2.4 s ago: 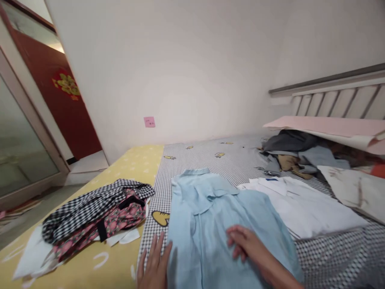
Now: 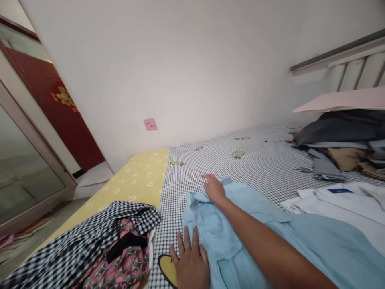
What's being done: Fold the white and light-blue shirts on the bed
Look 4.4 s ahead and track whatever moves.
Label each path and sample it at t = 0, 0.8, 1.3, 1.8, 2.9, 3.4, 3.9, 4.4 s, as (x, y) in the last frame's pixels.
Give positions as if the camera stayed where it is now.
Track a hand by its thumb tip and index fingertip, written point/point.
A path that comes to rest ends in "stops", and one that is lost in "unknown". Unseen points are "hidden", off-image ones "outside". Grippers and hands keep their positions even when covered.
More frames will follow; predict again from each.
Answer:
light-blue shirt: (265, 241) (261, 242) (252, 248) (257, 253) (271, 267) (288, 280) outside outside
left hand: (198, 245)/(196, 227) (198, 246)/(195, 228) (195, 245)/(195, 226) (196, 245)/(194, 227) (197, 244)/(194, 226) (196, 238)/(191, 223) (183, 215)/(175, 203) outside
right hand: (207, 185)/(201, 176) (186, 200)/(188, 196) (225, 183)/(224, 183) unknown

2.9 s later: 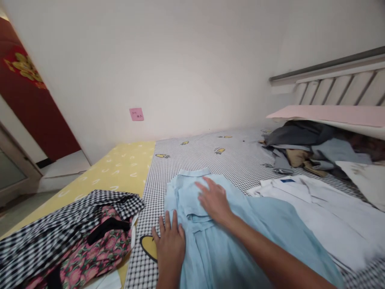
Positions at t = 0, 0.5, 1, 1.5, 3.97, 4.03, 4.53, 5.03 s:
light-blue shirt: (232, 237) (240, 242) (249, 256) outside (248, 259) (256, 266) (223, 254) outside
left hand: (175, 226)/(174, 212) (174, 221)/(171, 209) (164, 200)/(157, 191) (283, 246)/(281, 243) (230, 162)/(236, 167) (229, 156)/(233, 162) (171, 162)/(178, 162) (168, 207)/(173, 195)
right hand: (198, 202)/(193, 190) (229, 213)/(222, 201) outside (351, 269)/(359, 276) (346, 281)/(331, 278) unknown

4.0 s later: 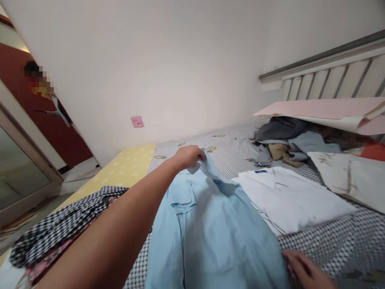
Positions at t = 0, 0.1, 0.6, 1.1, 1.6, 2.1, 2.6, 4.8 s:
light-blue shirt: (211, 229) (210, 230) (195, 228) (197, 257) (201, 261) (194, 262) (194, 270) (195, 219)
left hand: (197, 159)/(203, 163) (196, 155)/(201, 159) (155, 162)/(162, 161) (155, 194)/(160, 187) (219, 284)/(224, 273) outside/(224, 280) outside (196, 178)/(198, 170)

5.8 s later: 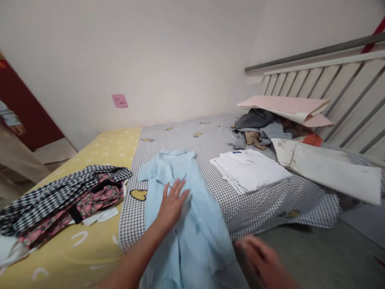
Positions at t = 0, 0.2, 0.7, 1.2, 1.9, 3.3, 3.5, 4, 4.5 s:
light-blue shirt: (183, 217) (182, 218) (182, 220) (178, 200) (173, 192) (185, 218) (188, 227) (188, 226) (183, 210)
left hand: (176, 199)/(188, 190) (190, 233)/(204, 223) (199, 263)/(209, 254) (170, 227)/(176, 222) (133, 174)/(133, 176) (152, 234)/(160, 226) (123, 284)/(132, 263) (144, 272)/(165, 256) (164, 228)/(166, 228)
right hand: (240, 240)/(236, 244) (237, 225)/(236, 224) (224, 247)/(221, 239) (185, 174)/(182, 167) (181, 179)/(180, 171) (192, 181)/(188, 178) (227, 219)/(219, 212) (224, 245)/(213, 238) (202, 212)/(200, 212)

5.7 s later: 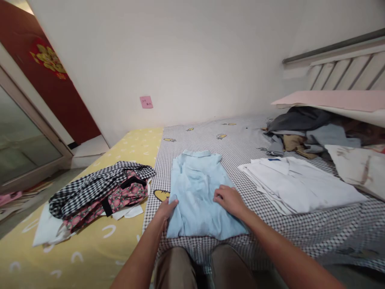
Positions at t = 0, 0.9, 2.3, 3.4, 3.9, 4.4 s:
light-blue shirt: (202, 197) (202, 195) (205, 209) (197, 192) stops
left hand: (180, 200)/(178, 200) (167, 203)/(163, 194) (168, 230)/(174, 217) (177, 174)/(176, 177) (181, 173)/(180, 162) (189, 189)/(186, 180)
right hand: (215, 193)/(215, 194) (199, 213)/(195, 205) (254, 227)/(247, 224) (214, 167)/(217, 164) (206, 169)/(203, 161) (203, 181)/(202, 173)

